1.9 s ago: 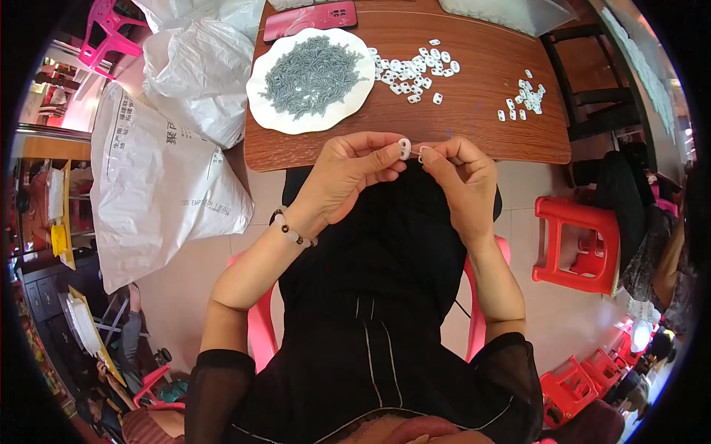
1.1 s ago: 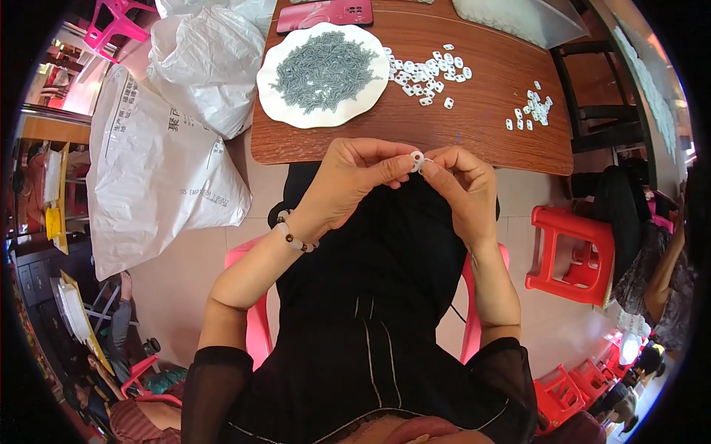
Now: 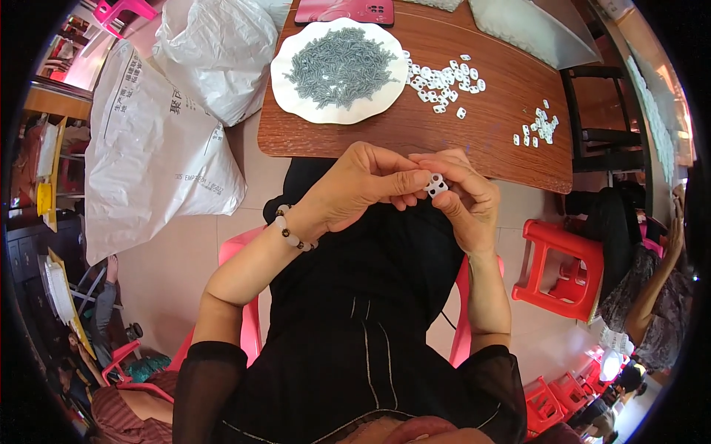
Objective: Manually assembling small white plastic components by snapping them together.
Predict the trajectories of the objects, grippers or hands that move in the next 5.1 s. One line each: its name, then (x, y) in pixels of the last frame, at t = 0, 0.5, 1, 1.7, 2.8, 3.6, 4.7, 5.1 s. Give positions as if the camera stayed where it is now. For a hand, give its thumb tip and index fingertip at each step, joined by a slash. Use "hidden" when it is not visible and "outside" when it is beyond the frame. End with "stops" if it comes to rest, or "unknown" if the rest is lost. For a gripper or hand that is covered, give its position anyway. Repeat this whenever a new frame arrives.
white oval plastic shell: (435, 180) (436, 181) (434, 184) (434, 188) (430, 171) (473, 129) hidden hidden
small white plastic insert: (438, 189) (436, 190) (432, 194) hidden (428, 178) (473, 133) hidden hidden
left hand: (425, 175)/(427, 184) (424, 174)/(430, 187) (424, 180)/(429, 192) (423, 186)/(430, 193) (417, 168)/(426, 185) (407, 155)/(424, 170) (410, 174)/(420, 186) (411, 173)/(420, 185)
right hand: (431, 202)/(424, 164) (424, 202)/(424, 168) (418, 205)/(412, 165) (421, 199)/(412, 171) (429, 181)/(411, 156) (470, 133)/(465, 113) (480, 93)/(480, 87) (476, 94)/(479, 90)

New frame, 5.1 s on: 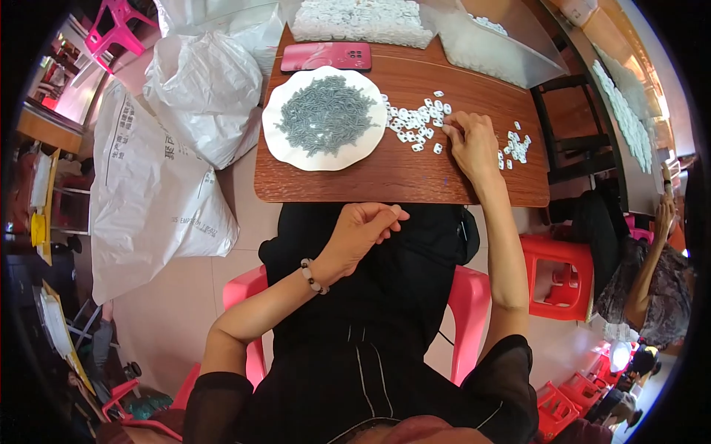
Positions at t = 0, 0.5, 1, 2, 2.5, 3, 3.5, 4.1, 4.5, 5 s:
small white plastic insert: hidden hidden hidden (402, 204) (424, 197) (426, 197) (417, 196) (416, 197) hidden hidden
left hand: (396, 209)/(405, 219) (400, 212)/(408, 221) (400, 208)/(414, 224) (397, 206)/(401, 211) (391, 199)/(398, 200) (352, 83)/(346, 81) (374, 123)/(371, 119) (357, 99)/(354, 106) (352, 117)/(351, 124) (346, 123)/(347, 125)
right hand: (450, 127)/(453, 122) (458, 121)/(459, 120) (415, 213)/(417, 207) (402, 213)/(401, 204) (427, 197)/(425, 195) (426, 201)/(427, 199) (420, 202)/(417, 189) (420, 197)/(416, 188) (391, 140)/(388, 133) (356, 131)/(356, 132)

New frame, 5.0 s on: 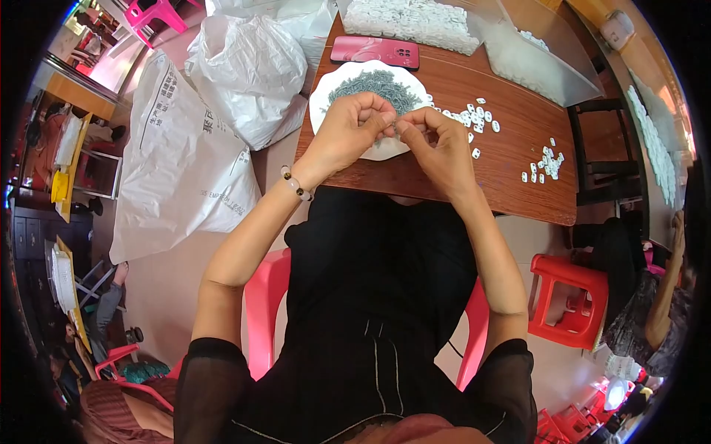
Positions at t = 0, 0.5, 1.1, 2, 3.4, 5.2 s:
small metal spring: (397, 120) hidden hidden (444, 207) hidden hidden
left hand: (392, 117)/(392, 119) (388, 119)/(388, 114) (443, 189)/(441, 192) (440, 204)/(438, 208) unknown
right hand: (402, 125)/(401, 126) (413, 123)/(411, 129) (454, 192)/(455, 189) (460, 206)/(453, 206) (460, 212)/(459, 218) (450, 216)/(450, 220)

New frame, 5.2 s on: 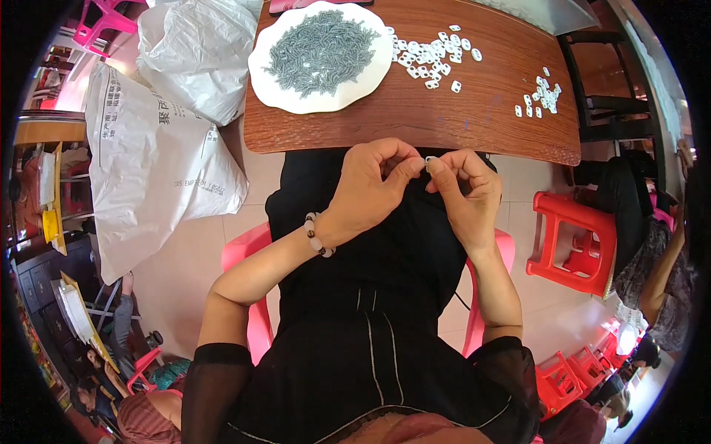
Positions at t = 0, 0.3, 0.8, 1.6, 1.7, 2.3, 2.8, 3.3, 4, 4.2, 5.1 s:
small white plastic insert: (430, 161) (428, 164) (434, 160) hidden hidden hidden hidden (442, 162) (442, 169) (441, 169) (436, 171)
right hand: (433, 164)/(434, 169) (431, 166)/(434, 173) (439, 161)/(437, 166) (439, 168)/(438, 157) (439, 170)/(440, 158) (442, 173)/(442, 164) (440, 176)/(439, 163) (441, 169)/(445, 148) (449, 169)/(447, 177) (447, 171)/(446, 178) (442, 174)/(445, 177)

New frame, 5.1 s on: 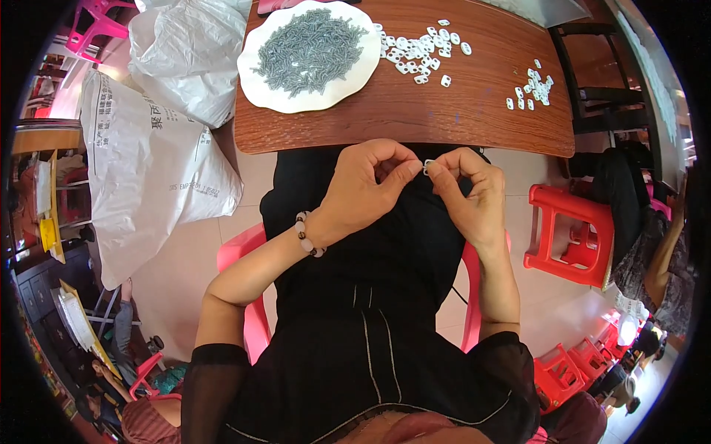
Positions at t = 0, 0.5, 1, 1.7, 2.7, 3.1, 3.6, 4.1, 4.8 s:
small white plastic insert: (428, 166) (424, 170) (425, 168) (424, 172) (428, 165) (425, 167) (420, 172) (428, 164) (511, 91)
left hand: (416, 168)/(412, 168) (414, 169)/(412, 171) (413, 168)/(413, 171) (413, 172)/(414, 174) (414, 163)/(415, 169) (413, 167)/(414, 172) (408, 170)/(410, 171) (410, 157)/(411, 162) (406, 155)/(403, 154)
right hand: (434, 169)/(437, 172) (429, 172)/(433, 175) (431, 165)/(433, 174) (429, 175)/(434, 178) (434, 164)/(433, 173) (431, 168)/(432, 174) (425, 175)/(430, 177) (434, 163)/(432, 171) (516, 93)/(520, 101)

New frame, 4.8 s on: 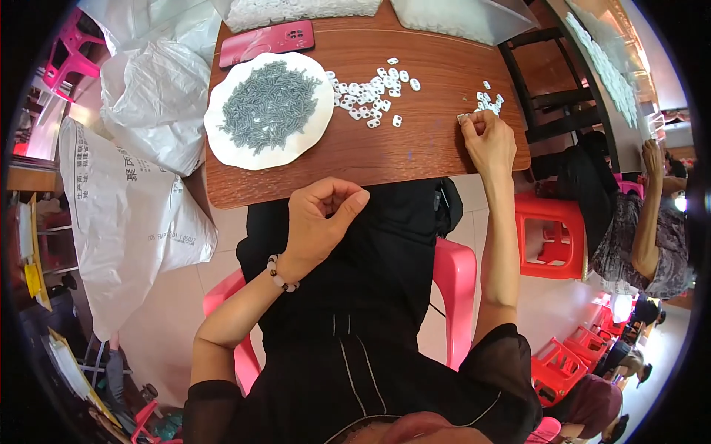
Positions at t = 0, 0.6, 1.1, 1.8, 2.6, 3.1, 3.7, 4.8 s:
small white plastic insert: (397, 120) (395, 122) (408, 127) (385, 195) (376, 202) (381, 196) (375, 200) (399, 179)
small metal spring: hidden hidden hidden (376, 197) (376, 197) (376, 196) (371, 202) (390, 179)
left hand: (365, 197)/(363, 196) (361, 193)/(361, 191) (361, 193)/(360, 192) (368, 198)/(370, 200) (367, 202)/(368, 205) (367, 194)/(370, 198) (367, 199)/(368, 202) (373, 76)/(373, 67)
right hand: (466, 118)/(471, 125) (404, 123)/(399, 112) (411, 129)/(418, 126) (390, 197)/(393, 200) (380, 202)/(384, 206) (387, 197)/(387, 202) (379, 199)/(380, 204) (403, 181)/(402, 185)

